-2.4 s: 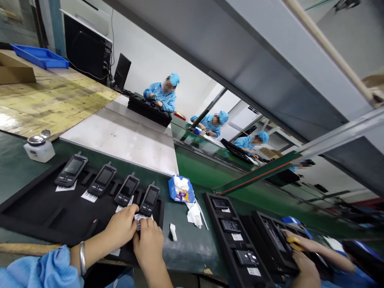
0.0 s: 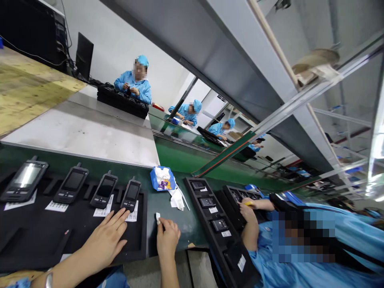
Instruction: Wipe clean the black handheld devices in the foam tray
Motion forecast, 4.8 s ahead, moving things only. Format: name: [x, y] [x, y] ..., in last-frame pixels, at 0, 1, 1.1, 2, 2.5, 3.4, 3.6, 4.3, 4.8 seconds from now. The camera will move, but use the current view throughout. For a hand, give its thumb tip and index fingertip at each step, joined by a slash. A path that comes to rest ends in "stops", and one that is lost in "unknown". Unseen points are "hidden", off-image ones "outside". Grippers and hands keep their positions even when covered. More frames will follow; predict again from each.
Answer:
small folded white wipe: [158, 217] [166, 214] [167, 214] [131, 185] [126, 194] [122, 198] [127, 189] [141, 187] [127, 186]
left hand: [121, 237]/[128, 228] [123, 234]/[129, 225] [122, 235]/[129, 226] [119, 240]/[130, 221] stops
right hand: [165, 222]/[160, 219] [172, 220]/[167, 218] [172, 218]/[167, 216] [137, 191]/[132, 190] [134, 190]/[129, 190] [131, 195]/[125, 196] [133, 192]/[128, 192] [147, 188]/[142, 187] [132, 190]/[127, 189]

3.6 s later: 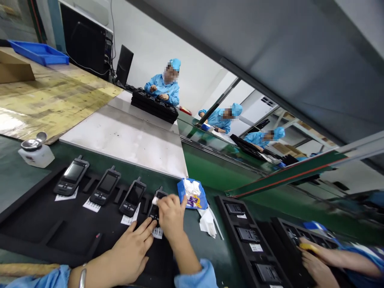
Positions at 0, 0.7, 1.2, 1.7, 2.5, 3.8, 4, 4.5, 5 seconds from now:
small folded white wipe: [155, 201] [170, 201] [156, 197] [153, 216] [164, 197] [165, 200] [160, 212] [163, 197] [159, 195]
right hand: [161, 204]/[155, 203] [177, 204]/[171, 201] [160, 202]/[155, 200] [160, 207]/[155, 204] [168, 205]/[162, 202] [171, 205]/[165, 199] [166, 217]/[161, 211] [167, 201]/[161, 197] [163, 199]/[158, 194]

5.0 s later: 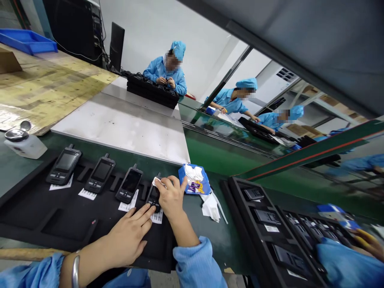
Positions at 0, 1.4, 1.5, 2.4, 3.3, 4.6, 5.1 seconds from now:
small folded white wipe: [156, 182] [134, 187] [135, 187] [126, 186] [128, 198] [126, 188] [127, 190]
left hand: [139, 240]/[154, 223] [123, 231]/[127, 212] [122, 232]/[127, 212] [118, 229]/[127, 211] [115, 227]/[127, 210] [114, 231]/[127, 209] [120, 231]/[127, 209]
right hand: [161, 185]/[155, 181] [141, 192]/[135, 184] [139, 193]/[135, 182] [131, 192]/[124, 182] [133, 199]/[128, 187] [127, 194]/[122, 192] [132, 187]/[127, 188]

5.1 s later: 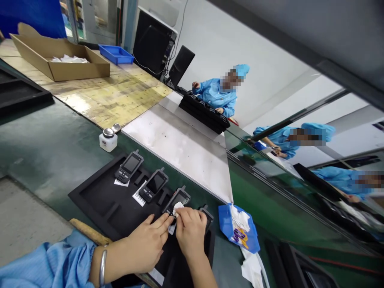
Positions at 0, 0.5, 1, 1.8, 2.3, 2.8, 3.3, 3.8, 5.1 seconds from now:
small folded white wipe: [178, 208] [174, 198] [159, 172] [164, 178] [153, 188] [152, 184] [154, 189] [151, 178] [198, 236]
left hand: [165, 249]/[172, 227] [164, 249]/[171, 228] [144, 226]/[150, 203] [146, 228]/[149, 203] [146, 229]/[150, 202] [143, 226]/[149, 204] [145, 226]/[147, 206] [143, 221]/[147, 203] [126, 208]/[132, 200]
right hand: [183, 208]/[177, 207] [177, 207]/[171, 205] [160, 174]/[157, 173] [166, 180]/[163, 179] [157, 187]/[153, 188] [153, 186]/[149, 187] [159, 190]/[156, 190] [152, 181]/[150, 180] [193, 231]/[194, 228]

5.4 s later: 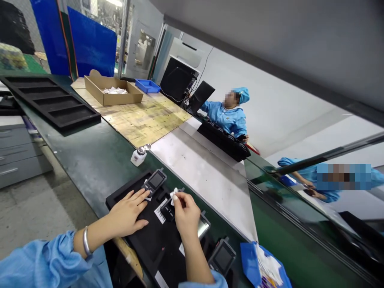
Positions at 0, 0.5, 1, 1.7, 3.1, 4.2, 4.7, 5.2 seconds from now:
small folded white wipe: [174, 194] [153, 187] [161, 171] [159, 171] [155, 169] [148, 179] [149, 175] [155, 185]
right hand: [176, 196]/[174, 196] [158, 187]/[155, 186] [161, 177]/[158, 176] [161, 176]/[158, 175] [158, 172]/[155, 172] [152, 179]/[149, 179] [153, 177]/[150, 177] [156, 189]/[153, 187]

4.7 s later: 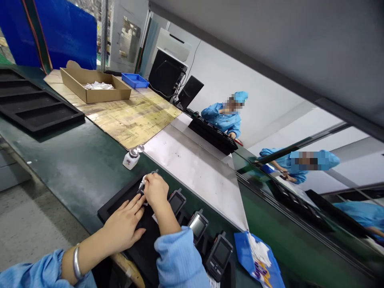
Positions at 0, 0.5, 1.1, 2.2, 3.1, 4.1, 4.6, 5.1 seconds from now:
small folded white wipe: [145, 180] [151, 191] [184, 200] [181, 217] [207, 216] [223, 248] [238, 246] outside
left hand: [142, 228]/[147, 209] [141, 226]/[147, 209] [161, 252]/[173, 233] [163, 251]/[171, 232] [182, 272]/[192, 259] outside/[222, 287] outside/[218, 287] outside
right hand: [149, 182]/[146, 182] [153, 195]/[149, 193] [187, 200]/[182, 199] [186, 222]/[180, 221] [207, 225]/[201, 221] [231, 256]/[222, 251] [241, 256]/[233, 252] outside

